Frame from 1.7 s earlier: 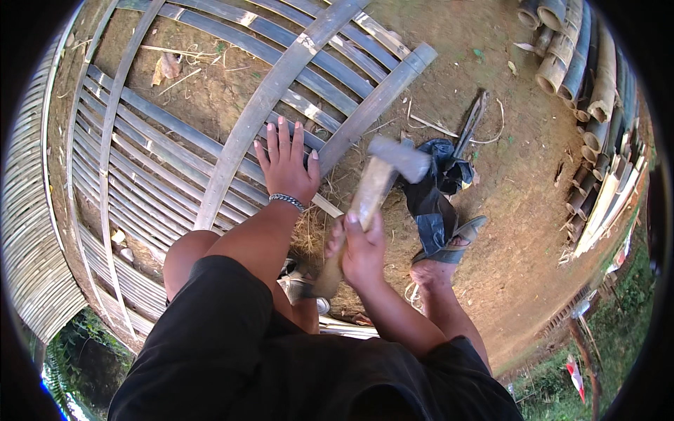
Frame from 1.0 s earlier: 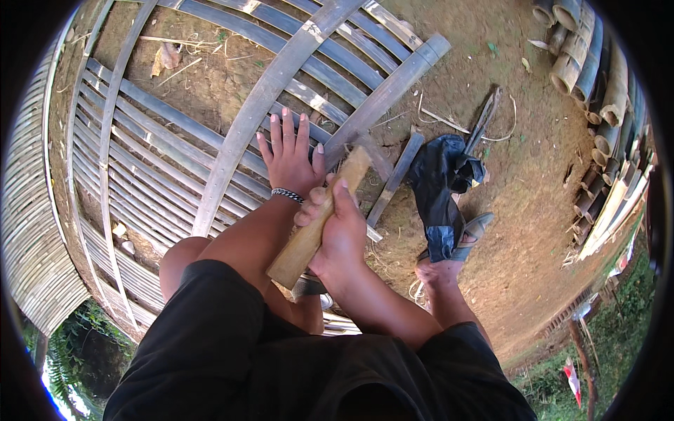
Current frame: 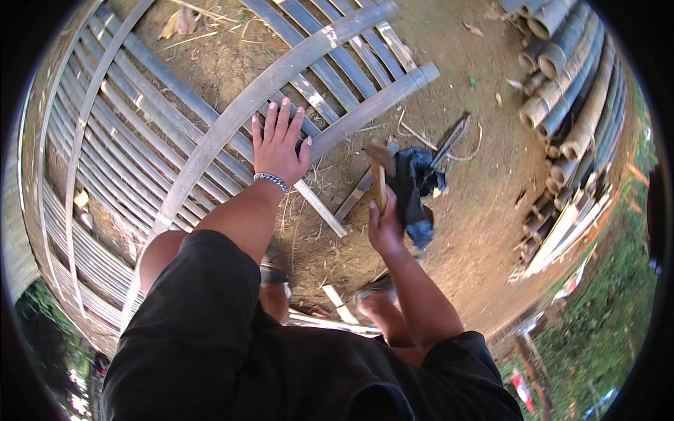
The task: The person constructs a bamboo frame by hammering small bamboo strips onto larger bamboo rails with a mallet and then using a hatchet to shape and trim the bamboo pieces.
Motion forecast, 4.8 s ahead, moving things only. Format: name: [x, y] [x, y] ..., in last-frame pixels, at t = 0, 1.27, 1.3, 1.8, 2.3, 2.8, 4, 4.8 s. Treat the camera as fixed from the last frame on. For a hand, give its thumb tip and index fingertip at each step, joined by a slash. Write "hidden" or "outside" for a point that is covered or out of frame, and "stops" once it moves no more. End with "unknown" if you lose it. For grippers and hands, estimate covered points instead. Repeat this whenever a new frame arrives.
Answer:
hatchet with wooden handle: [380, 184] [396, 169] [389, 161] [387, 151] [406, 175] [398, 159] [385, 134] [397, 149]
right hand: [370, 202]/[385, 183] [408, 141]/[401, 128] [407, 139]/[399, 126] [411, 134]/[406, 121] [403, 141]/[401, 131] [417, 133]/[409, 125] [407, 82]/[399, 89] [423, 125]/[415, 118]

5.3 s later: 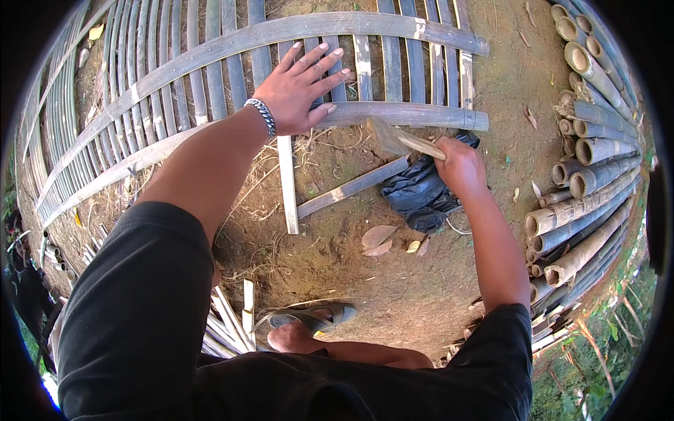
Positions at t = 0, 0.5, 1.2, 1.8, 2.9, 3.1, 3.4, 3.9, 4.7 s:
hatchet with wooden handle: [415, 143] [440, 197] [424, 160] [431, 150] [455, 345] stops
slatted bamboo frame panel: [166, 58] [166, 58] [166, 58] [166, 58] [122, 39] [45, 94] hidden hidden hidden
right hand: [439, 152]/[441, 149] [437, 158]/[441, 156] [431, 156]/[437, 152] [442, 166]/[449, 162] [404, 157]/[422, 121] [429, 138]/[425, 103] [512, 318]/[518, 314] unknown

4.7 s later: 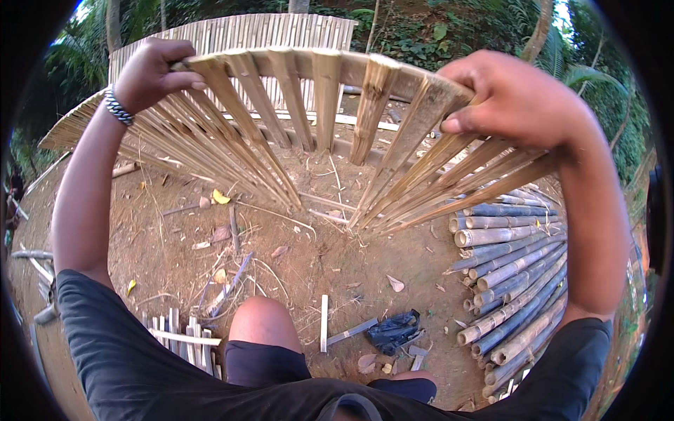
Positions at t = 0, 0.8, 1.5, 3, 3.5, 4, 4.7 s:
hatchet with wooden handle: [417, 362] [417, 362] [417, 362] [413, 365] [410, 364] [397, 367] [445, 213]
slatted bamboo frame panel: [237, 142] [258, 127] [274, 123] hidden hidden [310, 111] [309, 45]
left hand: [205, 85]/[185, 67] [286, 30]/[263, 21] [395, 55]/[368, 32] unknown
right hand: [453, 126]/[442, 107] [409, 48]/[445, 62] [407, 44]/[436, 51] [398, 374]/[412, 377] [399, 376]/[405, 378] [370, 368]/[371, 370] [412, 259]/[420, 275]

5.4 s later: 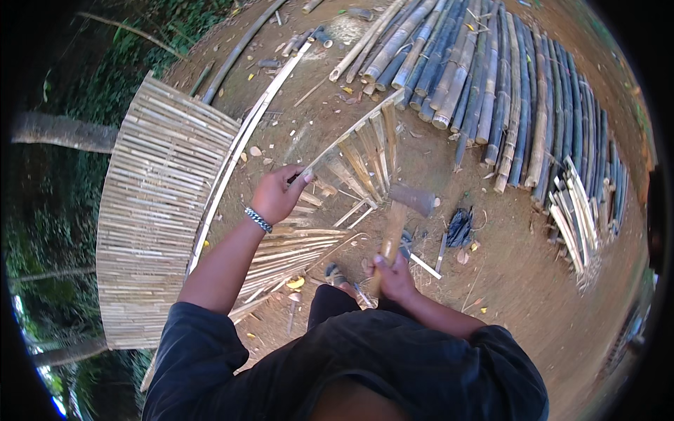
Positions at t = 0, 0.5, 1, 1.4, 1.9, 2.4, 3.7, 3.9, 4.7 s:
hatchet with wooden handle: [393, 234] [316, 219] [309, 212] [329, 227] [315, 220] [325, 221] [380, 265] [407, 261] [423, 172]
slatted bamboo frame panel: [290, 247] [273, 252] [273, 260] [278, 256] [285, 253] [288, 247] [292, 257] [290, 258] [256, 255]
left hand: [311, 176]/[305, 175] [318, 175]/[311, 173] [323, 174]/[314, 172] [325, 179]/[318, 176] [323, 192]/[316, 186] [327, 203]/[319, 200] [340, 208]/[334, 201] [342, 206]/[335, 201] [320, 193]/[305, 185]
right hand: [375, 257]/[375, 253] [291, 235]/[288, 239] [294, 228]/[288, 235] [309, 242]/[300, 246] [295, 240]/[291, 244] [298, 240]/[294, 244] [338, 284]/[339, 292] [357, 288]/[363, 290] [416, 205]/[419, 193]

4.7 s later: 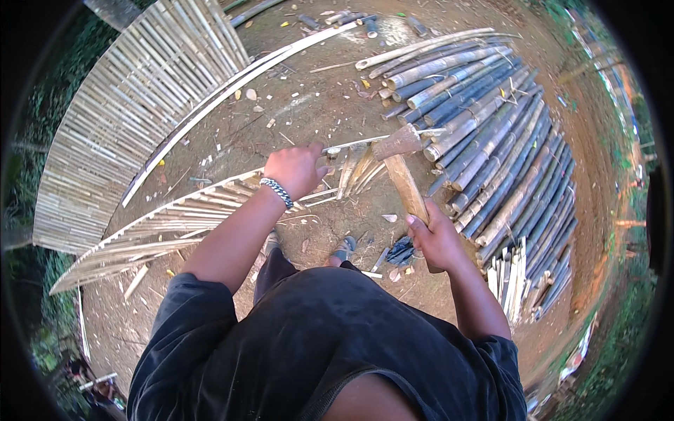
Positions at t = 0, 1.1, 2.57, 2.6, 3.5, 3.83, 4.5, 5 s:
hatchet with wooden handle: [409, 192] [397, 181] [400, 137] [395, 125] [393, 145] [394, 144] [388, 131] [390, 109]
left hand: [326, 169]/[314, 155] [332, 158]/[309, 151] [342, 184]/[325, 179] stops
right hand: [408, 219]/[412, 210] [406, 211]/[407, 204] [419, 144]/[408, 134] [415, 133]/[404, 124] [409, 132]/[397, 126] [412, 137]/[398, 134] [411, 125]/[392, 120] [406, 111]/[386, 100]

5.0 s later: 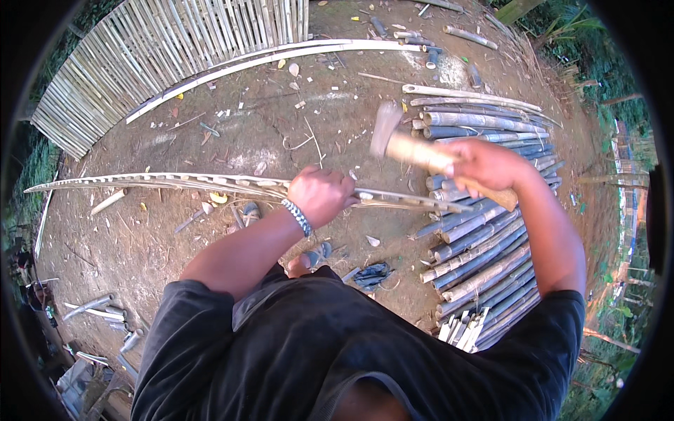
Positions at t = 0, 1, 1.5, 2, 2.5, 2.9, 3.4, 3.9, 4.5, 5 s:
hatchet with wooden handle: [430, 159] [424, 187] [445, 130] [463, 188] [463, 203] [465, 191] [459, 198] [456, 185] [450, 160] [427, 166]
slatted bamboo frame panel: [244, 186] [246, 192] [245, 185] [251, 183] [256, 186] [260, 188] [263, 195] [252, 194] [248, 169] [257, 144]
left hand: [352, 203]/[338, 193] [349, 208]/[338, 198] [351, 201]/[337, 191] [349, 200]/[335, 187] [343, 208]/[333, 196] [340, 215]/[333, 202] [340, 225]/[334, 214] [341, 216]/[334, 201] [348, 190]/[337, 158] [356, 176]/[323, 157]
right hand: [445, 169]/[429, 147] [446, 191]/[423, 169] [452, 149]/[441, 126] [455, 209]/[465, 186] [443, 228]/[463, 206] [448, 216]/[465, 193] [447, 223]/[459, 199] [446, 204]/[454, 181] [447, 179]/[448, 159] [443, 182]/[425, 168]

